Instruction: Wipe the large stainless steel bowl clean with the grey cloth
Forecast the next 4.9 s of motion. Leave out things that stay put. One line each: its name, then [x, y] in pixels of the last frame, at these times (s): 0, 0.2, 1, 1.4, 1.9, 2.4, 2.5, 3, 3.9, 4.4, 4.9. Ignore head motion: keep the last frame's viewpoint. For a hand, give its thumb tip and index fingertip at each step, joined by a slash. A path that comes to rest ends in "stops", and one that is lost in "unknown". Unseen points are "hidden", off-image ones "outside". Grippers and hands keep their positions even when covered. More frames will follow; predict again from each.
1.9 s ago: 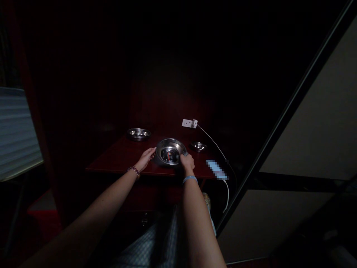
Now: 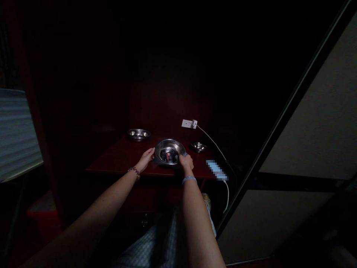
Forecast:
grey cloth: hidden [184, 155] [184, 155] [184, 155] [184, 154] [183, 155] [184, 155] [183, 155] [180, 157] [176, 158] [177, 158]
left hand: [156, 148]/[156, 151] [157, 149]/[156, 151] [157, 149]/[155, 154] [159, 151]/[157, 155] [161, 153]/[157, 157] [162, 153]/[161, 154] [162, 153]/[161, 154] [162, 153]/[161, 154] [159, 155]/[158, 149] [157, 152]/[155, 148] [160, 154]/[160, 149]

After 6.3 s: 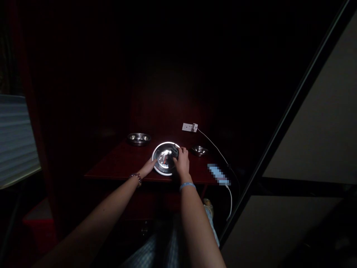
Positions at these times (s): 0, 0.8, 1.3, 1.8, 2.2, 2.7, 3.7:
grey cloth: [175, 153] [169, 154] [164, 161] [173, 164] [172, 154] [170, 167] [190, 150]
right hand: [175, 157]/[175, 148] [174, 159]/[171, 151] [167, 165]/[160, 158] [174, 164]/[172, 164] [174, 159]/[169, 154] [168, 167]/[166, 165] [192, 151]/[195, 150]

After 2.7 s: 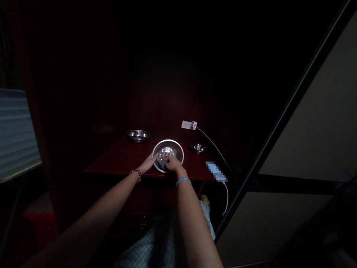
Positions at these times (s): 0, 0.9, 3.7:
large stainless steel bowl: [168, 156] [163, 149] [167, 154]
grey cloth: [168, 164] [189, 148] [179, 156]
left hand: [159, 153]/[160, 151] [154, 150]/[154, 147] unknown
right hand: [167, 164]/[165, 161] [191, 149]/[194, 147] [176, 157]/[179, 156]

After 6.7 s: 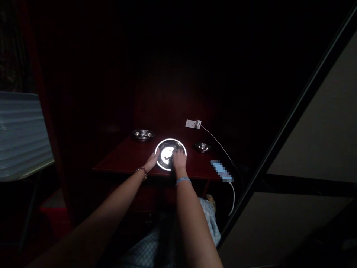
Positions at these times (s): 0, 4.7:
right hand: [174, 156]/[172, 153] [180, 150]/[183, 151]

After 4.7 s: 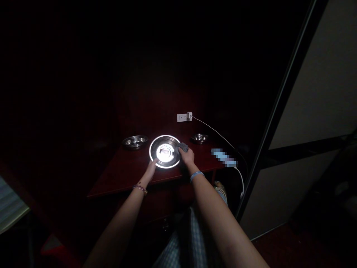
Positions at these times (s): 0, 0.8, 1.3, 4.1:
grey cloth: [183, 148] [168, 153] [158, 160] [172, 157]
right hand: [179, 148]/[181, 148] [172, 154]/[168, 148] [159, 163]/[156, 158] [173, 155]/[175, 155]

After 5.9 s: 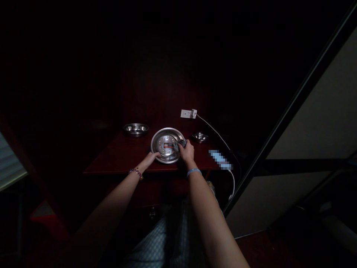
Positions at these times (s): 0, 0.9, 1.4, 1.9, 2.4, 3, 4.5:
left hand: [160, 154]/[161, 154] [161, 151]/[161, 149] [167, 154]/[167, 149] [162, 153]/[163, 152] [165, 152]/[165, 147] [166, 154]/[167, 150] [165, 155]/[166, 152]

